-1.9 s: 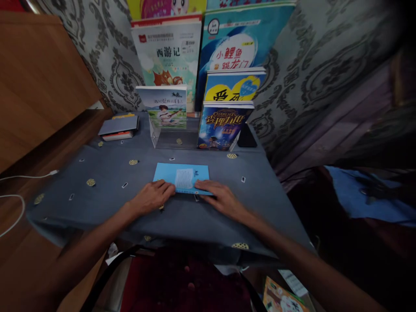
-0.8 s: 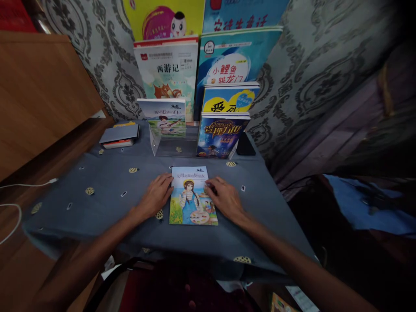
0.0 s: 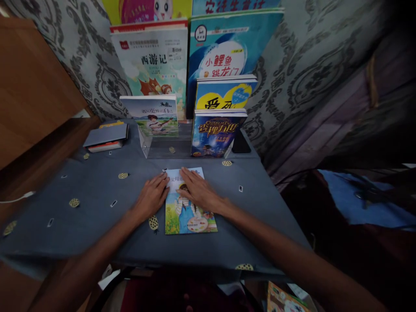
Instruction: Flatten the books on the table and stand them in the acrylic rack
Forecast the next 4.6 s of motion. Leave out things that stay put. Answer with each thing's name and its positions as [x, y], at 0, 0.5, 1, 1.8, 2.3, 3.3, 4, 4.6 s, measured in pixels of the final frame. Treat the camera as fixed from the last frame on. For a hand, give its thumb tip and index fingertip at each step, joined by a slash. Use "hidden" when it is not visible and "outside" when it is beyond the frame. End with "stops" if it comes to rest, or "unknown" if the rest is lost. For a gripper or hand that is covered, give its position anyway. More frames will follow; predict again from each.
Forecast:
left hand: [168, 188]/[171, 179] [168, 186]/[172, 177] [189, 187]/[195, 180] [178, 184]/[184, 177] [171, 197]/[178, 188] [163, 204]/[171, 194] [165, 225]/[175, 213] [170, 208]/[175, 194]
right hand: [175, 192]/[176, 173] [199, 178]/[191, 168] [204, 172]/[195, 163] [204, 172]/[195, 164] [203, 173]/[194, 165] [195, 185]/[190, 172] [187, 227]/[177, 202] [192, 186]/[189, 171]

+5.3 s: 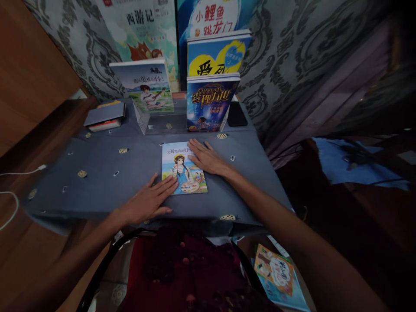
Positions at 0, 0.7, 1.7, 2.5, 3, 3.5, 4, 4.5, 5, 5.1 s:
left hand: [171, 210]/[179, 183] [199, 200]/[209, 177] [169, 157]/[167, 146] [178, 177]/[181, 160] [186, 194]/[188, 174] [183, 193]/[190, 178] [183, 161]/[184, 149] [200, 159]/[202, 146] [209, 209]/[217, 188] [205, 205]/[215, 188]
right hand: [188, 156]/[186, 145] [192, 151]/[186, 145] [183, 151]/[190, 140] [183, 168]/[187, 152] [183, 185]/[186, 166] [187, 190]/[188, 171] [187, 191]/[187, 171] [188, 191]/[188, 170] [205, 172]/[204, 158] [203, 170]/[200, 157]

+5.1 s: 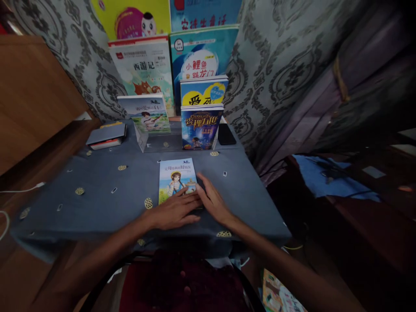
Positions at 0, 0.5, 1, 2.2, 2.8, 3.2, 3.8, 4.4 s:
left hand: [200, 221]/[209, 204] [164, 173]/[166, 165] [175, 171]/[179, 164] [189, 169]/[192, 162] [191, 168]/[196, 162] [191, 173]/[197, 166] [184, 166]/[190, 159] [184, 173]/[191, 165]
right hand: [197, 186]/[194, 173] [182, 181]/[181, 169] [185, 177]/[184, 166] [192, 171]/[189, 161] [192, 174]/[189, 163] [194, 184]/[190, 170] [186, 175]/[183, 166] [187, 185]/[183, 172]

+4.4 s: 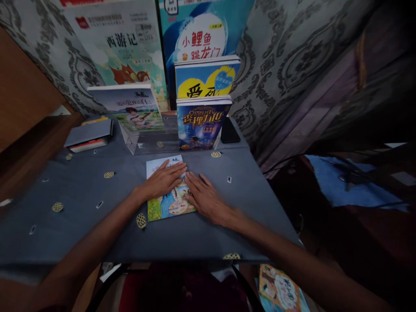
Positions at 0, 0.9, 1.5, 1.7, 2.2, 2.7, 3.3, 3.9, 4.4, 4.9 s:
light blue paperback with a girl in a straw hat on the cover: [169, 186] [168, 188] [167, 187] [167, 187] [167, 188] [167, 188] [167, 189] [167, 189] [168, 186] [171, 151]
left hand: [181, 181]/[189, 170] [181, 189]/[189, 178] [182, 203]/[191, 191] [182, 204]/[192, 192] [182, 213]/[193, 198] [184, 228]/[194, 208] [181, 239]/[187, 216] [148, 215]/[145, 194] [148, 178]/[145, 168] [142, 169]/[148, 156]
right hand: [184, 196]/[180, 179] [187, 204]/[181, 186] [192, 216]/[183, 195] [192, 217]/[183, 197] [194, 222]/[184, 202] [196, 228]/[186, 207] [198, 228]/[186, 210] [191, 213]/[182, 202] [183, 196]/[176, 185] [186, 157]/[179, 144]

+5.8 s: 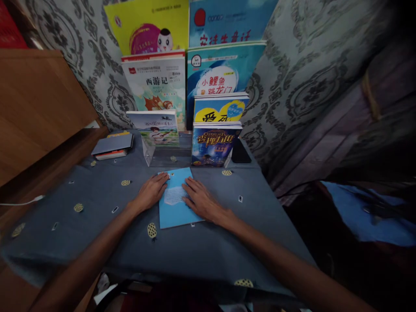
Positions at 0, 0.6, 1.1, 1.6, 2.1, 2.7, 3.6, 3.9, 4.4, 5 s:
left hand: [167, 185]/[172, 178] [181, 180]/[194, 173] [181, 182]/[194, 176] [182, 187]/[195, 181] [182, 194]/[196, 188] [185, 203]/[199, 198] [184, 226]/[203, 217] [168, 232]/[181, 219] [161, 230]/[172, 214] [165, 205]/[171, 193]
right hand: [183, 198]/[179, 186] [183, 198]/[180, 185] [186, 199]/[182, 185] [188, 205]/[184, 190] [191, 215]/[186, 198] [197, 226]/[188, 209] [202, 250]/[190, 231] [200, 243]/[186, 233] [164, 244]/[163, 210] [184, 225]/[181, 203]

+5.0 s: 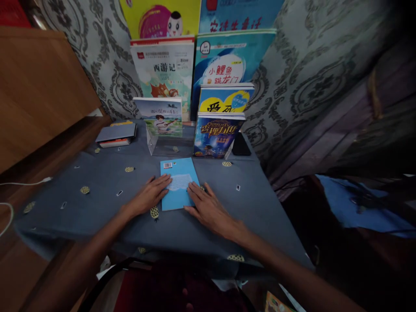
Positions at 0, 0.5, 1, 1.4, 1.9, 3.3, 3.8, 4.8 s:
light blue paperback with a girl in a straw hat on the cover: [180, 183] [181, 183] [180, 183] [180, 184] [183, 203] [180, 173] [150, 99] [165, 116]
left hand: [167, 190]/[173, 180] [164, 171]/[169, 164] [167, 178]/[170, 167] [175, 214]/[179, 188] [176, 252]/[180, 214] [166, 178]/[167, 168] [137, 107]/[129, 90] [147, 112]/[147, 109]
right hand: [185, 207]/[183, 189] [169, 175]/[169, 164] [182, 183]/[182, 169] [182, 206]/[179, 187] [189, 245]/[182, 216] [194, 183]/[192, 178] [170, 103]/[168, 96] [177, 123]/[177, 110]

